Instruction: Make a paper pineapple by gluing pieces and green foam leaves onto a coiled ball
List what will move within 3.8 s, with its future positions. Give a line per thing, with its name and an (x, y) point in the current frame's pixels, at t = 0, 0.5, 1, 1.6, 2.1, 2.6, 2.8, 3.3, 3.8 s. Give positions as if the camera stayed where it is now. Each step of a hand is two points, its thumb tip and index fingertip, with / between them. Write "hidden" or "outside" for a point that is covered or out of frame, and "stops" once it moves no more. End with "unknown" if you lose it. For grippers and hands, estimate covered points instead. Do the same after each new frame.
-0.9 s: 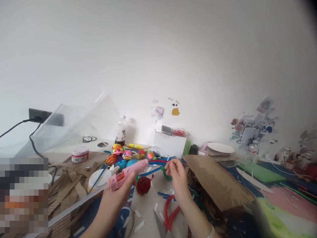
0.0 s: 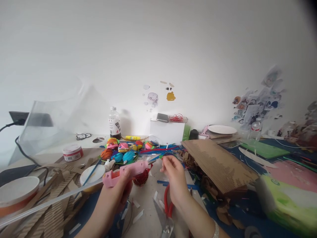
pink hot glue gun: (126, 173) (127, 174) (126, 173) (126, 173) (126, 173) (95, 166) (88, 164) stops
tiny red paper piece: (161, 158) (159, 160) (158, 161) (157, 162) (160, 160) (158, 156) (141, 164) (140, 170) hidden
left hand: (129, 166)/(127, 192) (136, 172)/(131, 193) (135, 172)/(132, 190) (135, 170)/(131, 190) (135, 169)/(130, 190) (104, 160)/(112, 176) (92, 158)/(104, 172) (99, 159)/(104, 173) (96, 158)/(105, 172)
right hand: (163, 157)/(163, 163) (160, 159)/(159, 162) (159, 159)/(161, 168) (159, 159)/(163, 170) (161, 158)/(164, 168) (158, 154)/(159, 162) (143, 161)/(144, 166) (144, 169)/(142, 174) (143, 169)/(140, 173)

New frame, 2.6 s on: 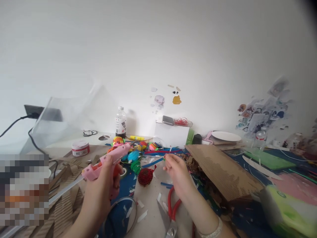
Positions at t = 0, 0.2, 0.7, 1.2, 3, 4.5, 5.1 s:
pink hot glue gun: (107, 161) (104, 159) (108, 158) (109, 159) (80, 135) hidden (104, 130)
tiny red paper piece: (164, 157) (147, 164) (146, 169) hidden hidden hidden hidden
left hand: (116, 156)/(121, 172) (105, 154)/(114, 169) (112, 155)/(115, 169) (108, 155)/(115, 168) (91, 148)/(83, 140) unknown
right hand: (165, 155)/(165, 163) (150, 161)/(150, 166) (149, 169)/(148, 174) (148, 169)/(145, 173) (148, 193)/(147, 164) (155, 167)/(152, 166) (154, 168)/(151, 166)

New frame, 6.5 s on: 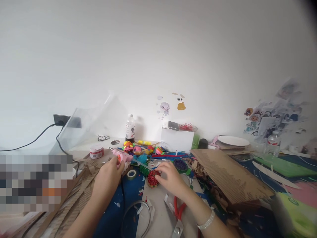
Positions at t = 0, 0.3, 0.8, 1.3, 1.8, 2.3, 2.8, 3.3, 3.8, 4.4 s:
scissors with red and yellow handles: (178, 227) (178, 227) (178, 227) (178, 227) (178, 227) (178, 227) (178, 227) (178, 223) (179, 219) (183, 215)
left hand: (125, 161)/(121, 168) (124, 162)/(120, 169) (130, 161)/(126, 168) (142, 173)/(137, 186) (142, 172)/(144, 171) (145, 171)/(146, 171) (147, 173)/(142, 185) (156, 192)/(151, 192) (128, 200)/(126, 211) (86, 216)/(92, 211)
right hand: (156, 176)/(153, 171) (156, 175)/(154, 170) (203, 152)/(200, 153) (201, 195)/(194, 189) (190, 184)/(190, 185) (167, 200)/(161, 196) outside unknown

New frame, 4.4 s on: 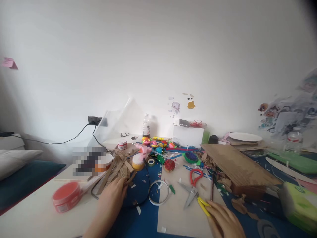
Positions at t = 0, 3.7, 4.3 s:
small blue coiled disc: hidden (188, 164) (184, 172)
left hand: (125, 184)/(128, 183) (177, 187)/(177, 181) (169, 189)/(172, 191)
right hand: (208, 216)/(203, 205) (190, 165)/(192, 164) (197, 162)/(195, 160)

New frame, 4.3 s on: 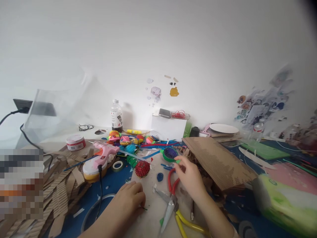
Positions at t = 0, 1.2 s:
left hand: (138, 206)/(142, 209) outside/(155, 217)
right hand: (177, 164)/(174, 161) (197, 189)/(192, 188)

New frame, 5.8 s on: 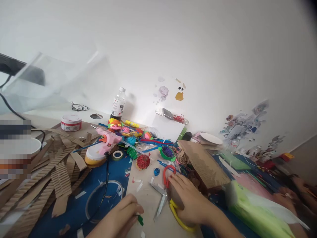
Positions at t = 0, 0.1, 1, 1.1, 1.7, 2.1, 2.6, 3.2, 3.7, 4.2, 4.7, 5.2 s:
scissors with red and yellow handles: (165, 192) (165, 193) (170, 187) (174, 186) (181, 195) (187, 203) (188, 203) (198, 180) (183, 172) (168, 165) (160, 173) (156, 176)
green foam leaf piece: (140, 219) (140, 218) (143, 177) (147, 172) (189, 185) (190, 179) (190, 182) (173, 176) (156, 173) (157, 173) (147, 159) (150, 163)
left hand: (135, 214)/(145, 219) (135, 212)/(142, 220) (147, 178)/(141, 190) (154, 173)/(148, 184) (186, 184)/(179, 200) (190, 184)/(182, 198) (191, 189)/(184, 201) (178, 178)/(172, 188) (158, 174)/(153, 182) (159, 174)/(154, 183) (146, 159)/(142, 166) (150, 163)/(145, 172)
right hand: (181, 213)/(169, 182) (179, 211)/(167, 180) (180, 213)/(181, 185) (174, 217)/(180, 187) unknown

